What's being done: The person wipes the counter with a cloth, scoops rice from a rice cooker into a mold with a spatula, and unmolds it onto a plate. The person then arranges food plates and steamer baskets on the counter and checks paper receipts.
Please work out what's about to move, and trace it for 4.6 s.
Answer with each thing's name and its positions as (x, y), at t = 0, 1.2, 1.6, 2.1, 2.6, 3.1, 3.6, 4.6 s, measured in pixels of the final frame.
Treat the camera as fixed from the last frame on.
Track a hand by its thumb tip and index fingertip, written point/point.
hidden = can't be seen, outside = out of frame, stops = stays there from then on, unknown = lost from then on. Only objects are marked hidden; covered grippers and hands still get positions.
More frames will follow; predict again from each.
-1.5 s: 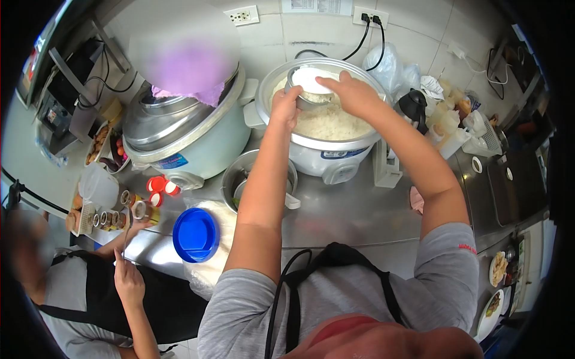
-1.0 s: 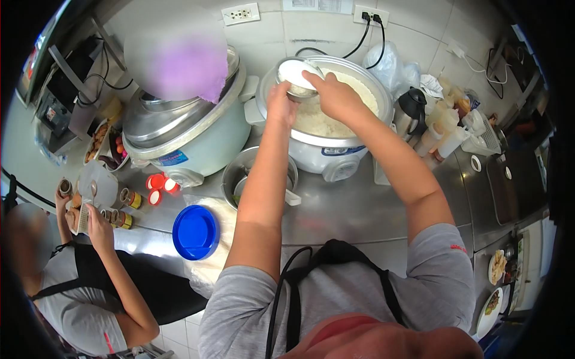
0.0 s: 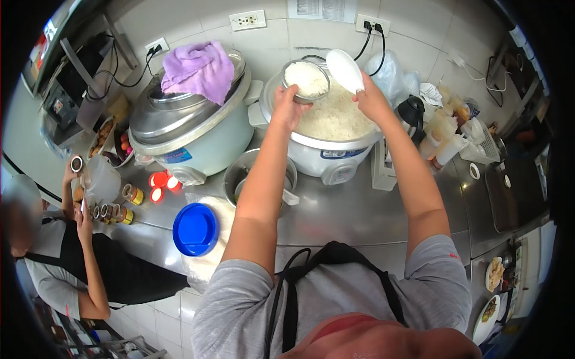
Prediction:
white rice paddle: (345, 71) (320, 125) (288, 156) (248, 192) (182, 224) (159, 261) (146, 321) outside
round metal rice mold: (306, 81) (298, 137) (275, 174) (246, 205) (205, 237) (190, 244) (176, 251) (188, 272)
left hand: (297, 85)/(297, 80) (291, 149)/(284, 135) (263, 184)/(257, 166) (234, 217)/(234, 203) (194, 241)/(203, 227) (179, 246)/(189, 233) (170, 273)/(177, 254) (181, 292)/(184, 271)
right hand: (355, 92)/(354, 68) (330, 135)/(325, 119) (298, 173)/(293, 156) (261, 206)/(247, 190) (191, 267)/(178, 226) (165, 315)/(138, 263) (157, 344)/(128, 298) outside/(275, 352)

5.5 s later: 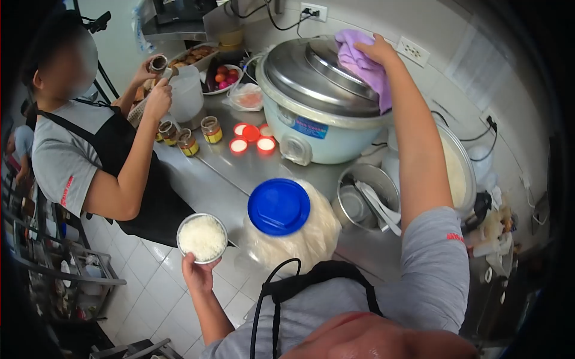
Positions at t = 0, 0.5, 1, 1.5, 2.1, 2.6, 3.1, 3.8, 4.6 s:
round metal rice mold: (201, 238) (212, 224) (243, 241) (234, 278) (391, 311) outside hidden hidden hidden
steel rice cooker lid: (346, 67) (390, 84) (442, 160) (440, 163) (444, 171) stops
purple towel: (364, 63) (411, 77) (456, 156) (458, 159) stops
left hand: (190, 253)/(195, 236) (195, 243)/(198, 226) (210, 252)/(214, 230) (214, 274)/(223, 250) (337, 284)/(344, 264) outside/(423, 357) outside outside unknown
right hand: (360, 48)/(374, 35) (417, 68)/(424, 59) (460, 150)/(468, 141) (463, 152)/(474, 144) (420, 306)/(411, 300) outside unknown

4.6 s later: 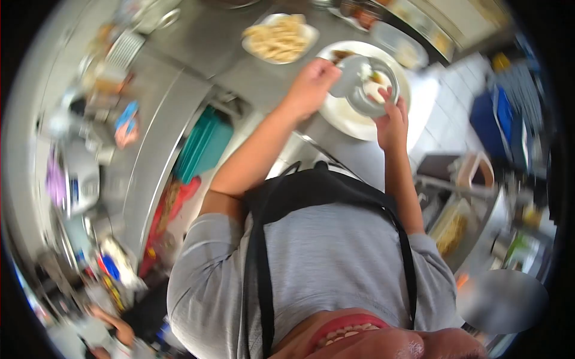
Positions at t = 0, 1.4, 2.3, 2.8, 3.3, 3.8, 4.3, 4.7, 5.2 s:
round metal rice mold: (373, 87) (96, 250) (91, 240) (94, 233) stops
pink and blue wiping cloths: (127, 124) (127, 124) (127, 124) (127, 124) (127, 124) (128, 126) (115, 167) (117, 189) (117, 190)
left hand: (337, 73)/(334, 76) (98, 260)/(100, 261) (86, 243)/(86, 246) (88, 236)/(87, 237) (92, 236)/(86, 236) (90, 232)/(85, 229) (79, 246)/(75, 243) (88, 234)/(85, 228) (101, 215)/(98, 207)
right hand: (386, 102)/(386, 90) (96, 226)/(86, 224) (84, 222)/(78, 220) (83, 222)/(79, 221) (83, 220)/(76, 213) (124, 140)/(122, 126) (111, 177)/(107, 163) (112, 199)/(108, 190) (117, 202)/(109, 191)

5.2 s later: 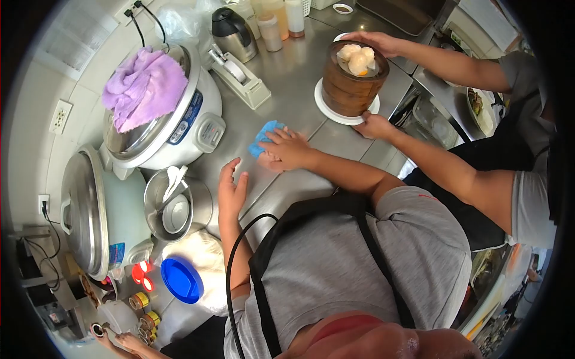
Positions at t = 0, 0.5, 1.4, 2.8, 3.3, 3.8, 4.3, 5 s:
pink and blue wiping cloths: (274, 146) (283, 134) (266, 131) hidden (256, 144) stops
bamboo steamer of shrimp dumplings: (357, 63) (357, 63) (357, 63) (303, 92) (276, 178) (250, 206) (239, 205) (239, 205)
bamboo steamer of siomai: (352, 83) (352, 83) (352, 83) (352, 83) (329, 72) (298, 87) (287, 104) (291, 103)
bamboo steamer of siomai: (349, 99) (349, 99) (349, 99) (349, 99) (334, 98) (305, 113) (305, 124) (315, 125)
round white plate: (347, 101) (347, 101) (347, 101) (347, 101) (333, 91) (307, 105) (298, 117) (307, 118)
left hand: (246, 175)/(240, 160) (283, 142)/(272, 135) (255, 132)/(242, 135) (286, 109)/(285, 119) (267, 198)/(264, 204) (250, 225)/(256, 230) (285, 145)/(271, 146) (286, 140)/(277, 144)
right hand: (273, 163)/(262, 143) (303, 133)/(290, 127) (396, 97)/(388, 93) (380, 73)/(372, 75) (347, 83)/(346, 84) (314, 89)/(310, 83) (305, 98)/(308, 96) (320, 97)/(310, 91)

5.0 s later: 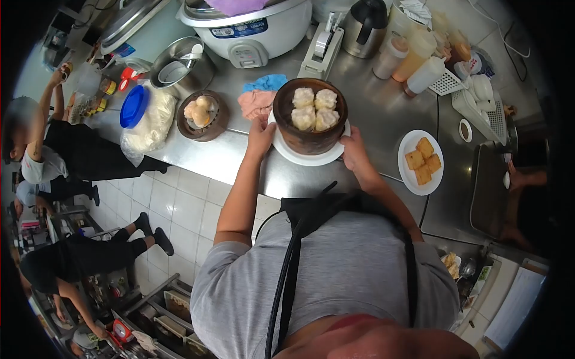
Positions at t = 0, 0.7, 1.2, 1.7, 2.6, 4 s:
pink and blue wiping cloths: (260, 97) (260, 97) (258, 98) (272, 92) stops
bamboo steamer of shrimp dumplings: (202, 115) (202, 115) (200, 116) (229, 122) (289, 151) (356, 148)
bamboo steamer of siomai: (311, 109) (369, 87) stops
bamboo steamer of siomai: (309, 145) (360, 112) (353, 107) stops
round white plate: (309, 133) (360, 106) stops
round white plate: (309, 138) (289, 154) (292, 155) (292, 155) (292, 155) (356, 162)
translucent squeeze bottle: (424, 76) (424, 76) (424, 76) (424, 76) (437, 77) (440, 94)
left hand: (275, 124)/(270, 117) (261, 161)/(252, 147) (203, 136)/(190, 139) (206, 137)/(206, 127) (251, 150)/(245, 146) (301, 129)/(302, 129)
right hand: (339, 136)/(344, 125) (378, 124)/(378, 119) (252, 114)/(247, 95) (340, 101)/(347, 85) (424, 76)/(445, 69) (431, 97)/(452, 89)

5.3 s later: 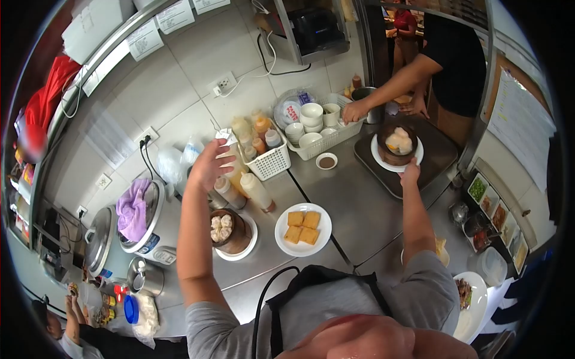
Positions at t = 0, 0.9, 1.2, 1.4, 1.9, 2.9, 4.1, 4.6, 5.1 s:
bamboo steamer of shrimp dumplings: (397, 143) (410, 146) (410, 138) (395, 123) (395, 123) hidden hidden hidden hidden
bamboo steamer of siomai: (225, 230) (225, 230) (225, 230) (225, 230) (225, 230) (225, 230) (221, 228) (197, 220) (180, 237)
round white plate: (397, 151) (409, 151) (409, 142) (394, 126) (394, 126) hidden hidden hidden hidden
translucent squeeze bottle: (257, 192) (257, 192) (257, 192) (257, 192) (257, 192) (257, 192) (236, 184) (260, 185) (245, 200)
paper receipt: (210, 4) (269, 46) (285, 60) (294, 69) (212, 120) hidden hidden hidden hidden
left hand: (215, 140)/(226, 142) outside (262, 1)/(269, 1) (277, 72)/(275, 70) (204, 126)/(204, 121) (201, 167)/(193, 158) (204, 230)/(200, 229) (184, 226)/(187, 228) (169, 244)/(172, 246)
right hand: (414, 157)/(410, 157) (414, 164)/(415, 171) (403, 156)/(417, 159) (367, 165)/(377, 155) (347, 187)/(350, 179) (315, 179)/(320, 168) (222, 202)/(215, 199) (247, 197)/(234, 190) (230, 213)/(225, 210)

